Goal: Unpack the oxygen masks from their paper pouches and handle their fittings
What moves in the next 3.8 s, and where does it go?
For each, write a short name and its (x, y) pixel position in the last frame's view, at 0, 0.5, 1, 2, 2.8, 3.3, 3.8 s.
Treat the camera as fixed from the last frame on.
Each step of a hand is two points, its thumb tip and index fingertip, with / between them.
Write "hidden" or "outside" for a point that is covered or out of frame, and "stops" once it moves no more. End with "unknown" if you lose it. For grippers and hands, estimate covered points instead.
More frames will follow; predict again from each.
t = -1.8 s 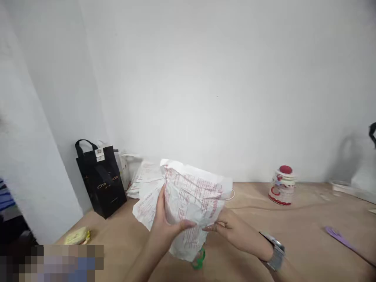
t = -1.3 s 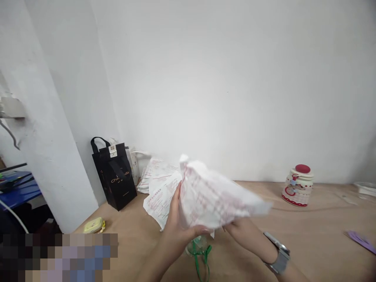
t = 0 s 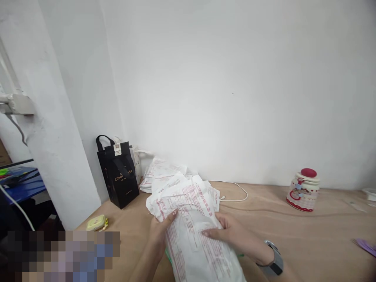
white paper pouch with red print: (199, 239) (239, 183) (251, 189) (251, 189) (251, 189) (251, 189) hidden
white paper pouch with red print: (211, 196) (211, 196) (199, 204) (206, 181) (205, 195) (210, 193) (249, 165)
green oxygen mask with tubing: (216, 262) (213, 254) (208, 250) stops
green oxygen mask with tubing: hidden hidden hidden hidden hidden (203, 240) (206, 213)
left hand: (175, 206)/(179, 204) (213, 275)/(217, 247) (201, 249)/(209, 232) (204, 193)/(180, 173) (194, 186)/(190, 177) (203, 193)/(191, 173) (185, 183)/(183, 178)
right hand: (206, 228)/(203, 224) (251, 195)/(240, 186) (219, 204)/(219, 205) (220, 186)/(215, 177) (226, 178)/(216, 176) (235, 174)/(226, 173) (284, 166)/(278, 161)

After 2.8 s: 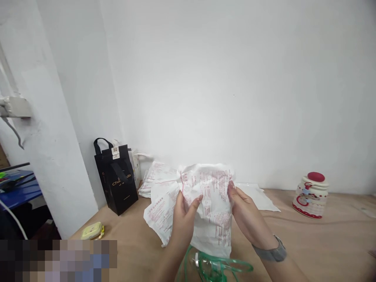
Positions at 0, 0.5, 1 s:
white paper pouch with red print: (207, 205) (213, 203) (255, 171)
green oxygen mask with tubing: hidden (205, 255) (207, 222)
left hand: (195, 193)/(190, 183) (204, 201)/(191, 179) (185, 189)/(183, 183)
right hand: (229, 184)/(218, 181) (238, 180)/(228, 179) (292, 171)/(285, 166)

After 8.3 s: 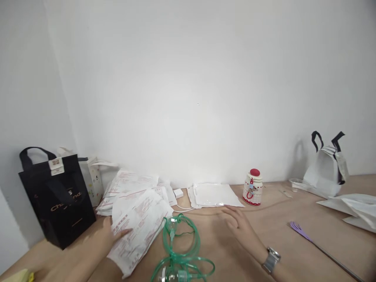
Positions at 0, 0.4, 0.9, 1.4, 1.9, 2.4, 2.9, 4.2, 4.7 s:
white paper pouch with red print: (139, 230) (161, 234) (182, 220) (172, 239) (169, 242) (182, 238) (182, 249) (183, 268) (180, 272)
green oxygen mask with tubing: hidden hidden hidden hidden hidden (183, 213) (184, 224) (188, 232) (189, 234)
left hand: (128, 229)/(115, 228) (149, 228)/(147, 226) (169, 217)/(165, 206) (168, 216)/(162, 207) (155, 211)/(156, 206) (167, 218)/(158, 203) (162, 214)/(156, 198) (165, 223)/(168, 230) (168, 226)/(169, 244)
right hand: (228, 218)/(222, 210) (192, 213)/(187, 202) (207, 201)/(196, 193) (192, 211)/(186, 208) (201, 217)/(191, 202) (198, 209)/(192, 199) (209, 200)/(199, 196) (219, 206)/(213, 218) (220, 210)/(218, 224)

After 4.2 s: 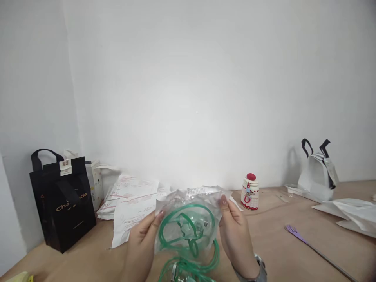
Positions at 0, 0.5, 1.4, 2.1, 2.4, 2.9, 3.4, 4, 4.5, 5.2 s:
white paper pouch with red print: (189, 226) (188, 223) (191, 209) (211, 198) stops
white paper pouch with red print: (132, 216) (132, 216) (132, 216) (132, 216) (132, 216) (145, 213) (141, 190) (188, 189) (184, 201) (182, 201)
green oxygen mask with tubing: (183, 273) (183, 273) (183, 273) (183, 273) (178, 270) (172, 266) (172, 266) (172, 266) hidden hidden
green oxygen mask with tubing: (188, 230) (189, 232) (180, 246) (177, 251) (175, 251) (169, 251) stops
left hand: (168, 216)/(171, 223) (172, 218)/(172, 236) (171, 212)/(172, 217) unknown
right hand: (216, 201)/(211, 213) (217, 203)/(215, 218) (215, 194)/(209, 195) (214, 204)/(205, 194) (219, 215)/(208, 202) (226, 225)/(215, 220) (189, 207)/(180, 220) (204, 193)/(200, 189) (201, 196)/(195, 193) (198, 203)/(190, 198)

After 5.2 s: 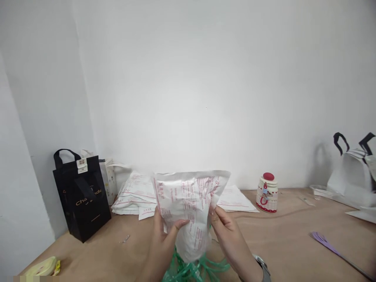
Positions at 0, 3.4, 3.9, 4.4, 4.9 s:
white paper pouch with red print: (190, 211) (185, 197) (167, 215) (171, 194) (168, 190)
green oxygen mask with tubing: (185, 272) hidden (168, 249) (168, 249) hidden
green oxygen mask with tubing: hidden (195, 200) (164, 217) (176, 195) (175, 200)
right hand: (209, 206)/(200, 199) (216, 178)/(208, 177) (206, 183)/(203, 174) (195, 185)/(191, 190) (195, 182)/(187, 183)

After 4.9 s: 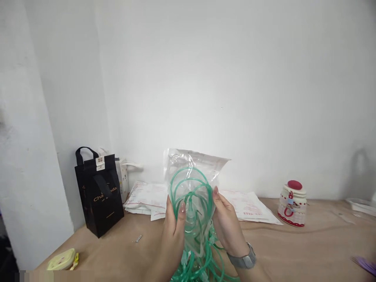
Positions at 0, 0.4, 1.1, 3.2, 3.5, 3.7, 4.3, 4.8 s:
white paper pouch with red print: (193, 196) (206, 187) (271, 175) (270, 204) (270, 204) hidden hidden hidden
white paper pouch with red print: hidden hidden hidden (183, 234) (221, 239) (236, 199) (229, 212) (242, 194)
white paper pouch with red print: hidden hidden hidden hidden (185, 198) (187, 208) (187, 225) (187, 225)
green oxygen mask with tubing: (192, 205) (201, 231) (202, 239) hidden hidden hidden hidden hidden
green oxygen mask with tubing: hidden hidden hidden hidden hidden hidden (241, 274) (235, 261)
left hand: (180, 203)/(170, 194) (181, 203)/(174, 189) (188, 211)/(182, 195) unknown
right hand: (215, 187)/(204, 187) (225, 185)/(219, 183) (288, 188)/(273, 185) (213, 208)/(204, 225) (226, 203)/(221, 205) (249, 191)/(244, 188) (258, 191)/(248, 188) (282, 187)/(273, 184)

